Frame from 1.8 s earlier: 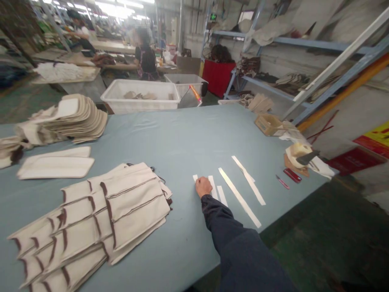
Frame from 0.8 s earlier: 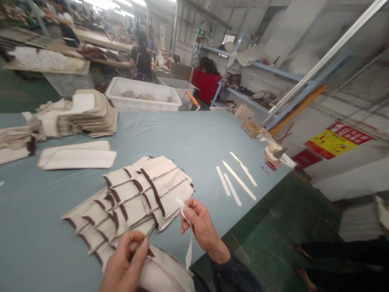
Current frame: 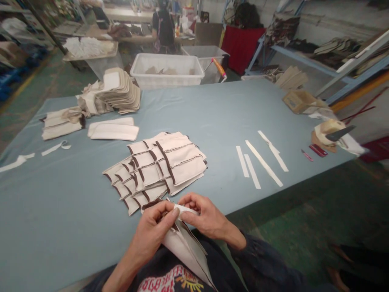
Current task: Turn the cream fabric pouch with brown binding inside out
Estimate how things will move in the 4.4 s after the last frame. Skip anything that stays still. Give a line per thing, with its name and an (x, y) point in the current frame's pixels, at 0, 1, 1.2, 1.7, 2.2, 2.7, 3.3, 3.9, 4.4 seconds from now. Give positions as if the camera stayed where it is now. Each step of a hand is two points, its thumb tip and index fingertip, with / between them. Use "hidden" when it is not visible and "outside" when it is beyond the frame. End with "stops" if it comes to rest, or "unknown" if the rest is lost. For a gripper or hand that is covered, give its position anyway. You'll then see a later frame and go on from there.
cream fabric pouch with brown binding: (185, 247) (167, 236) (161, 234) (157, 234) (158, 238) (160, 242) (155, 246) (153, 245) (161, 260)
white strip: (185, 210) (166, 214) (164, 217) (163, 217) (162, 220) (165, 222) (161, 231) (163, 241) (166, 258)
left hand: (179, 209)/(175, 222) (160, 216)/(160, 222) (156, 218)/(162, 222) (156, 218)/(161, 222) (159, 221)/(161, 224) (162, 223)/(162, 227) (158, 222)/(155, 230) (154, 217)/(153, 216) (159, 225)/(153, 229)
right hand: (179, 214)/(180, 207) (167, 211)/(173, 218) (166, 213)/(172, 221) (166, 215)/(169, 221) (163, 218)/(167, 226) (165, 220)/(168, 229) (163, 229)/(165, 235) (177, 251)/(184, 260) (162, 209)/(153, 212)

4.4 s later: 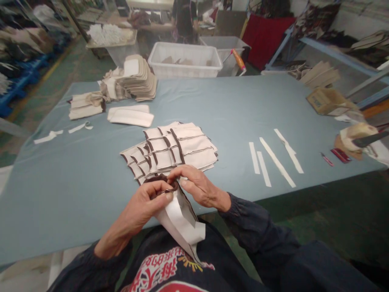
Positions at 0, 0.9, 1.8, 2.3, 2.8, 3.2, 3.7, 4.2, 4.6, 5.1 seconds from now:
cream fabric pouch with brown binding: (178, 223) (174, 240) (194, 228) (189, 219) (187, 216) (186, 217) (185, 216) (182, 215) (184, 218) (182, 221)
white strip: (182, 223) (182, 242) (197, 230) (194, 219) (191, 215) (188, 217) (184, 218) (190, 215) (192, 217) (192, 219)
left hand: (177, 195)/(170, 199) (173, 205)/(166, 211) (186, 201)/(177, 206) (177, 196)/(179, 199) (171, 192)/(178, 190) (169, 197)/(180, 195) (166, 197)/(175, 193) (167, 197)/(171, 190) (173, 192)/(171, 205) (175, 198)/(172, 211)
right hand: (181, 181)/(172, 183) (173, 202)/(167, 200) (186, 206)/(186, 202) (184, 196)/(184, 195) (179, 193)/(181, 193) (179, 195)/(181, 197) (177, 193)/(177, 196) (171, 188)/(184, 196) (182, 192)/(184, 196) (178, 198)/(183, 201)

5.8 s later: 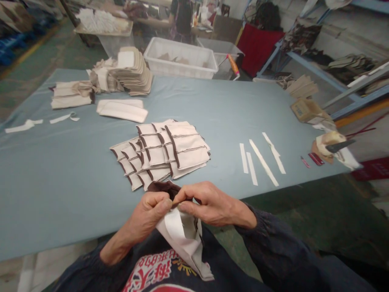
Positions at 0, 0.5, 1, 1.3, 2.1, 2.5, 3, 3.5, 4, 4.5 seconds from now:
cream fabric pouch with brown binding: (185, 234) (170, 211) (179, 240) (172, 217) (182, 222) (177, 227) (173, 232) stops
white strip: (175, 229) (183, 269) (169, 254) (160, 244) (162, 239) (158, 242) (162, 251) (161, 242) (162, 239) (163, 232)
left hand: (173, 200)/(157, 215) (179, 245)/(170, 268) unknown
right hand: (180, 207)/(175, 210) (191, 246)/(187, 249) (192, 243)/(198, 226) (192, 200)/(195, 196) (185, 186)/(189, 188) (175, 193)/(178, 193) (175, 193)/(175, 193) (179, 190)/(178, 190) (186, 182)/(185, 187) (185, 190)/(181, 183)

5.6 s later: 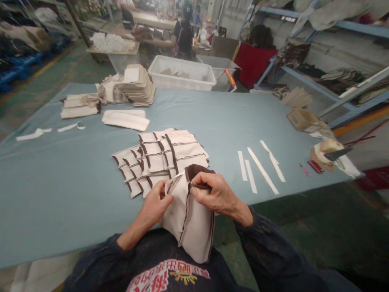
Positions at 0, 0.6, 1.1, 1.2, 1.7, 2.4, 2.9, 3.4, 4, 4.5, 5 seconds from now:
cream fabric pouch with brown binding: (189, 217) (181, 227) (177, 228) (176, 227) (175, 224) (174, 229) (168, 233) (168, 235) (171, 241) (178, 238) (181, 238)
white strip: (172, 182) (165, 186) hidden hidden hidden hidden hidden hidden hidden hidden hidden
left hand: (174, 194)/(175, 184) (170, 190)/(176, 179) (174, 194)/(174, 195) (175, 193)/(174, 195) (176, 197)/(173, 199) (176, 197)/(175, 203) (174, 202)/(172, 207) (176, 205)/(169, 208) (169, 204)/(164, 209) (167, 205)/(169, 210) (166, 207)/(174, 211)
right hand: (194, 189)/(196, 192) (184, 194)/(185, 197) (182, 194)/(182, 194) (182, 192)/(182, 192) (184, 191)/(184, 195) (180, 197)/(182, 196) (177, 201)/(180, 201) (177, 200)/(180, 205) (179, 203)/(178, 201) (180, 205)/(180, 206) (179, 205)/(181, 206)

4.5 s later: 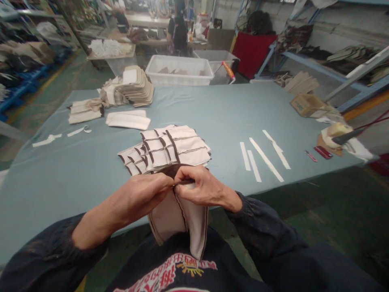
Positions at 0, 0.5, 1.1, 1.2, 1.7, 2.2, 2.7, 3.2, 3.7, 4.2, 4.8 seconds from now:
cream fabric pouch with brown binding: (179, 215) (181, 216) (183, 218) (184, 218) (186, 216) (185, 211) (183, 206) (181, 204) (178, 205) stops
left hand: (167, 187)/(169, 193) (166, 190)/(174, 193) (172, 188)/(174, 196) (173, 189)/(174, 197) (177, 188)/(171, 199) (174, 184)/(175, 187) (169, 180)/(170, 187) (165, 174)/(165, 182) (166, 174)/(169, 181) (166, 181)/(165, 188) (165, 178)/(163, 185)
right hand: (179, 188)/(179, 188) (178, 188)/(180, 189) (185, 192)/(182, 193) (186, 192)/(183, 193) (186, 192)/(183, 193) (179, 183)/(183, 187) (178, 180)/(180, 181) (176, 177)/(178, 180) (174, 179)/(175, 180) stops

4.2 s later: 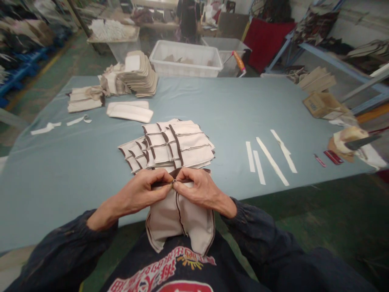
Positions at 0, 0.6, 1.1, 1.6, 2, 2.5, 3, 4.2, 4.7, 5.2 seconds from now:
cream fabric pouch with brown binding: (181, 215) (179, 213) (179, 211) (178, 209) (177, 208) (178, 203) (176, 203) (176, 201) (176, 198) (171, 217)
left hand: (168, 185)/(167, 192) (167, 181)/(164, 188) (171, 187)/(166, 192) (169, 184)/(161, 192) (167, 181)/(167, 185) (162, 180)/(167, 184) (162, 183)/(171, 183) (160, 192)/(172, 180) (170, 178)/(165, 191) (167, 193)/(151, 203)
right hand: (175, 184)/(178, 186) (175, 184)/(177, 187) (172, 187)/(178, 189) (169, 190)/(171, 188) (174, 183)/(172, 182) (172, 183)/(175, 183) (171, 181)/(175, 183) (177, 175)/(183, 179) (180, 185)/(181, 187) (173, 195)/(171, 197)

